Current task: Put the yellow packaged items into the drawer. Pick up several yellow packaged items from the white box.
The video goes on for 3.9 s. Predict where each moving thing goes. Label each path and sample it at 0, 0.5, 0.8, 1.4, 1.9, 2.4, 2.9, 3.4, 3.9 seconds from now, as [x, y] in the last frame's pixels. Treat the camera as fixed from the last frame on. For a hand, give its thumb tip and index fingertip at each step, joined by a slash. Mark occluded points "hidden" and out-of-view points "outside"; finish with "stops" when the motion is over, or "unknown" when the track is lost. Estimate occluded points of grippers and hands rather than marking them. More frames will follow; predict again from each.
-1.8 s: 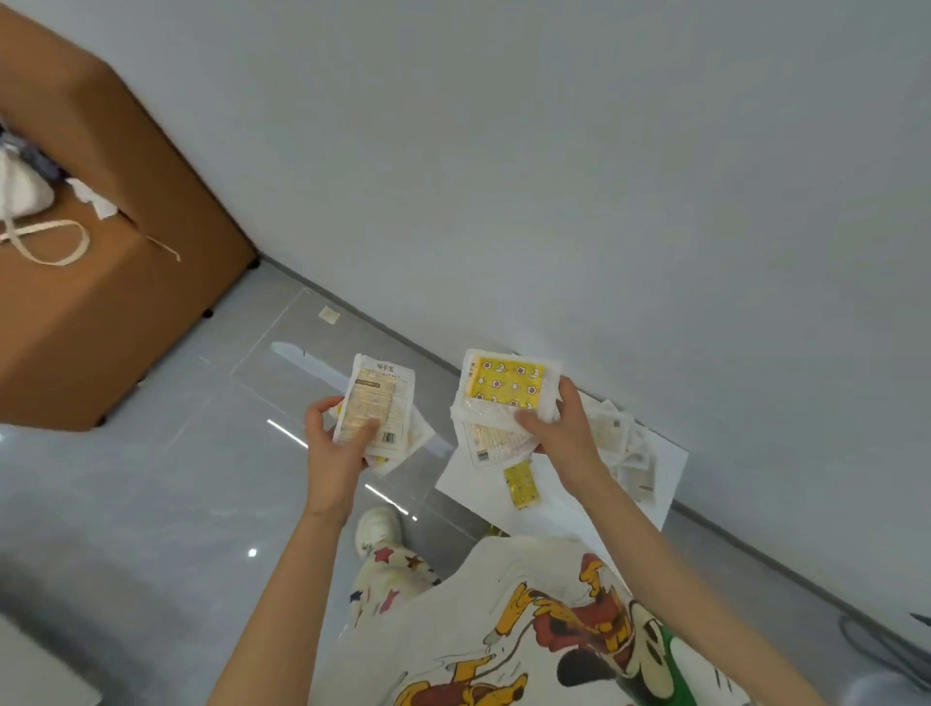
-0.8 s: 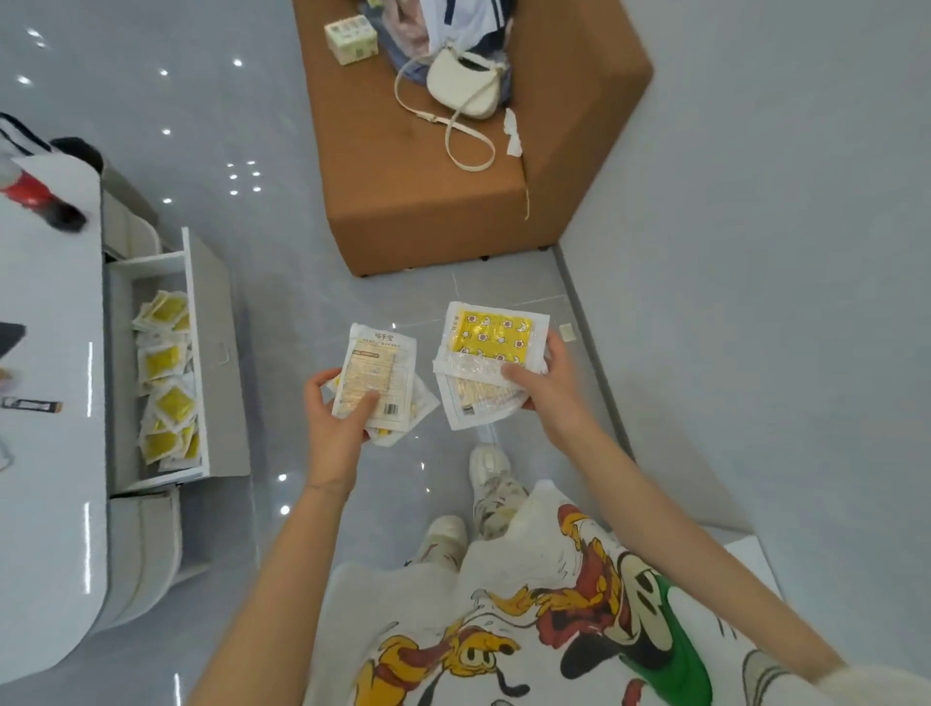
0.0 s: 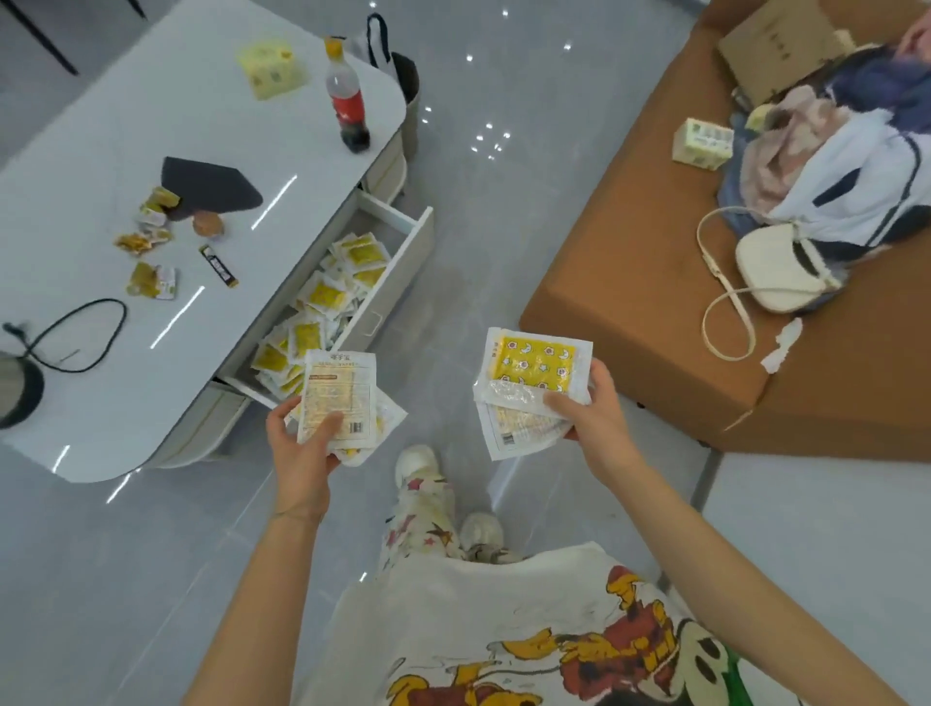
bunch of snack packets, beige label on top: [342, 403] [258, 314] [258, 316] [282, 352] [269, 328] hidden hidden hidden hidden
bunch of snack packets, yellow front on top: [532, 384] [418, 223] [375, 212] [346, 254] [338, 239] [338, 239] hidden hidden hidden
left hand: [338, 416]/[306, 401] [255, 324]/[224, 319] [255, 324]/[230, 325] [284, 356]/[266, 364] [276, 334]/[253, 340] [199, 309]/[174, 325] [151, 625]/[110, 688] outside outside
right hand: [545, 396]/[564, 360] [432, 232]/[444, 202] [384, 217]/[392, 192] [352, 261]/[354, 251] [344, 247]/[337, 226] [236, 240]/[190, 222] [112, 497]/[19, 516] outside outside

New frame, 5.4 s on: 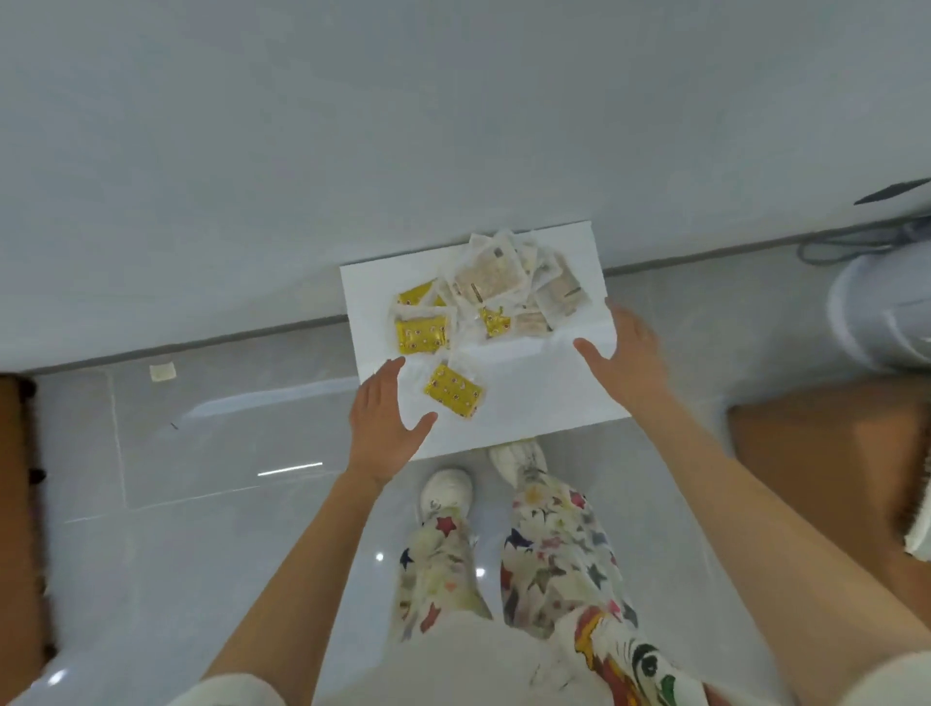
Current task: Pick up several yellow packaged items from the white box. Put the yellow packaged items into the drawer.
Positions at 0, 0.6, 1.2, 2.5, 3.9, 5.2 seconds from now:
bunch of yellow snack packets: [454, 389] [454, 389] [434, 375] [202, 635] outside outside
bunch of snack packets, pale back on top: [559, 294] [559, 294] [543, 302] [273, 502] outside outside
left hand: [436, 412]/[400, 362] [463, 369]/[415, 312] [436, 362]/[412, 355] [181, 665]/[130, 682] outside outside
right hand: [579, 338]/[614, 298] [528, 283]/[565, 256] [527, 307]/[548, 296] [272, 510]/[256, 448] outside outside

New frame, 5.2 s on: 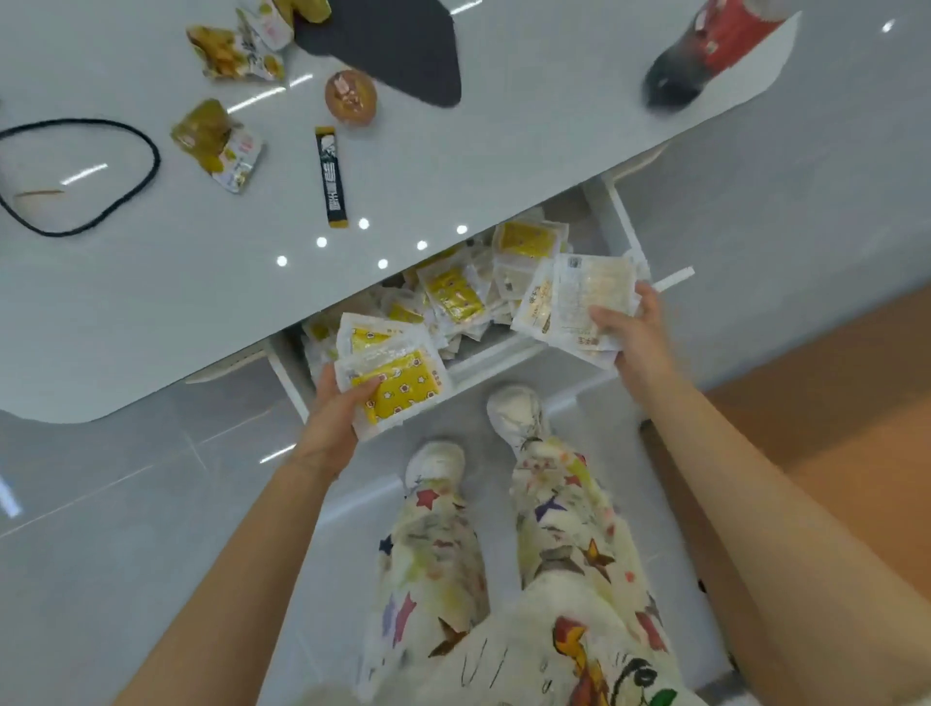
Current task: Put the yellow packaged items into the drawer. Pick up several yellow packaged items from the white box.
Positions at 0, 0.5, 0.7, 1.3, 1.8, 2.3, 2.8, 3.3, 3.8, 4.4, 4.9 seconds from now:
bunch of yellow snack packets: [393, 374] [428, 313] [429, 309] [442, 322] hidden hidden hidden hidden hidden hidden hidden
bunch of snack packets, pale back on top: [582, 303] [525, 252] [526, 253] [531, 265] stops
left hand: [380, 381]/[363, 354] [414, 315]/[394, 307] [414, 318]/[378, 306] [389, 369]/[308, 317] outside unknown
right hand: [584, 316]/[614, 287] [522, 261]/[543, 241] [525, 258]/[551, 230] [558, 207]/[566, 93] unknown

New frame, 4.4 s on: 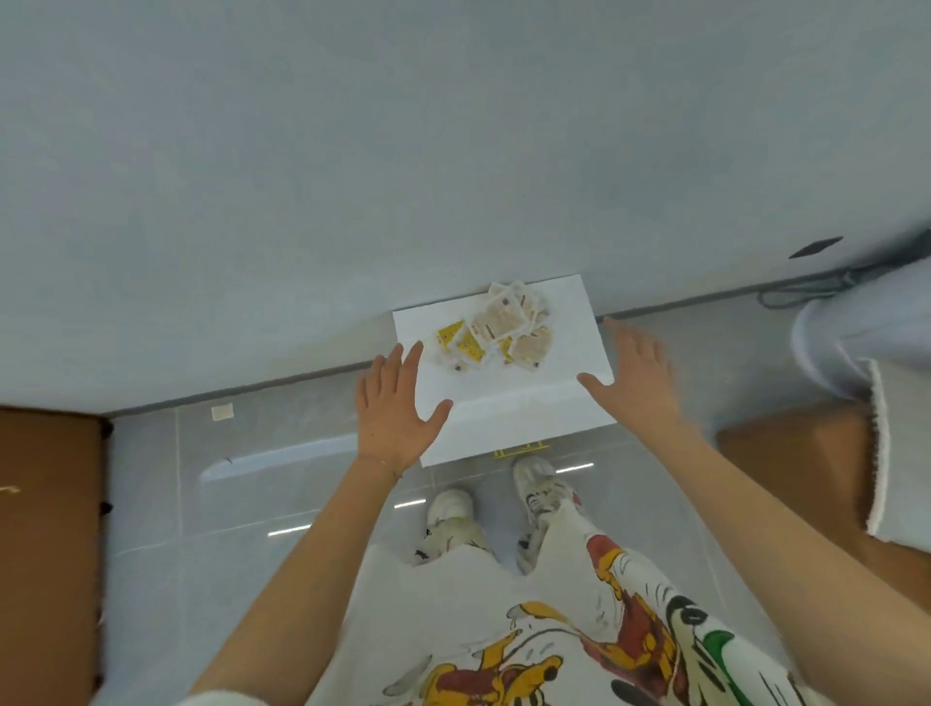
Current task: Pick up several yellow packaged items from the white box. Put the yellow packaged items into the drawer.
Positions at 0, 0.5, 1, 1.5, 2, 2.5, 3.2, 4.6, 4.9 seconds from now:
bunch of yellow snack packets: [461, 342] [461, 342] [463, 342] [466, 346] [443, 354] [286, 482] outside outside outside
bunch of snack packets, beige label on top: [500, 317] [500, 317] [505, 324] [525, 339] [514, 335] [360, 406] outside outside outside
left hand: [447, 397]/[413, 343] [466, 375]/[433, 355] [473, 351]/[435, 334] [475, 355]/[444, 338] [446, 362]/[425, 359] [298, 492]/[262, 501] outside outside outside
right hand: [583, 370]/[613, 315] [526, 332]/[549, 311] [513, 328]/[535, 310] [534, 350]/[542, 339] [518, 342]/[525, 333] [367, 405]/[366, 374] outside outside outside

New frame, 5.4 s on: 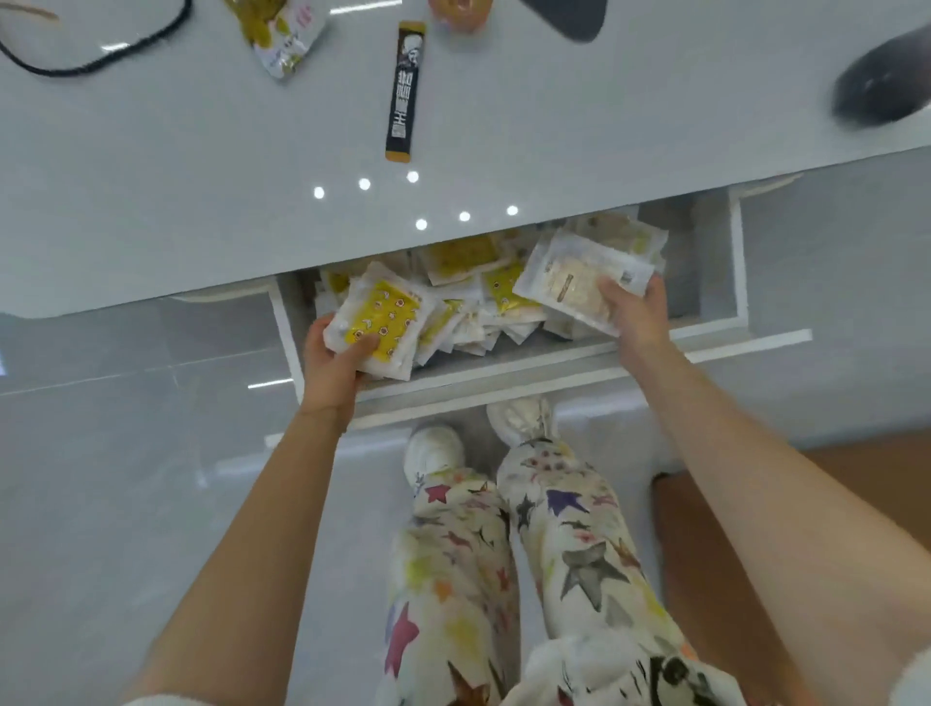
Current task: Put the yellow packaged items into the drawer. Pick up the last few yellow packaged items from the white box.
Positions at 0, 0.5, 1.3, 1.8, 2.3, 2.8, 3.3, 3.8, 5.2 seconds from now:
bunch of snack packets, beige label on top: [585, 281] [564, 277] hidden hidden hidden hidden hidden hidden hidden
left hand: [380, 339]/[354, 318] [381, 337]/[332, 311] unknown
right hand: [594, 285]/[619, 269] [571, 286]/[612, 254] unknown

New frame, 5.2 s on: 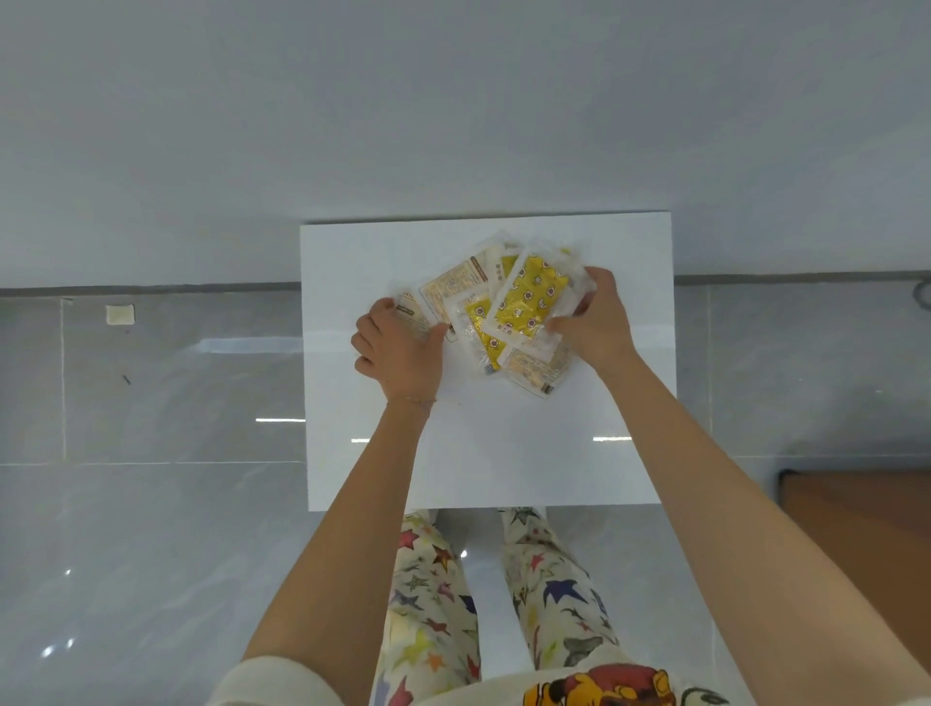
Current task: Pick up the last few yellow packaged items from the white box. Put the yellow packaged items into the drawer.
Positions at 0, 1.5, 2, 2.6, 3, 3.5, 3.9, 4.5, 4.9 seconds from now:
bunch of snack packets, printed backs up: [429, 301] [405, 370] [206, 471] outside outside outside outside outside outside
bunch of snack packets, yellow front on top: [532, 297] [553, 373] [449, 437] outside outside outside outside outside outside
left hand: [441, 325]/[387, 304] [367, 383]/[367, 371] [181, 519]/[183, 496] outside outside outside outside outside outside
right hand: [544, 325]/[575, 279] [549, 386]/[586, 356] [443, 434]/[468, 381] outside unknown

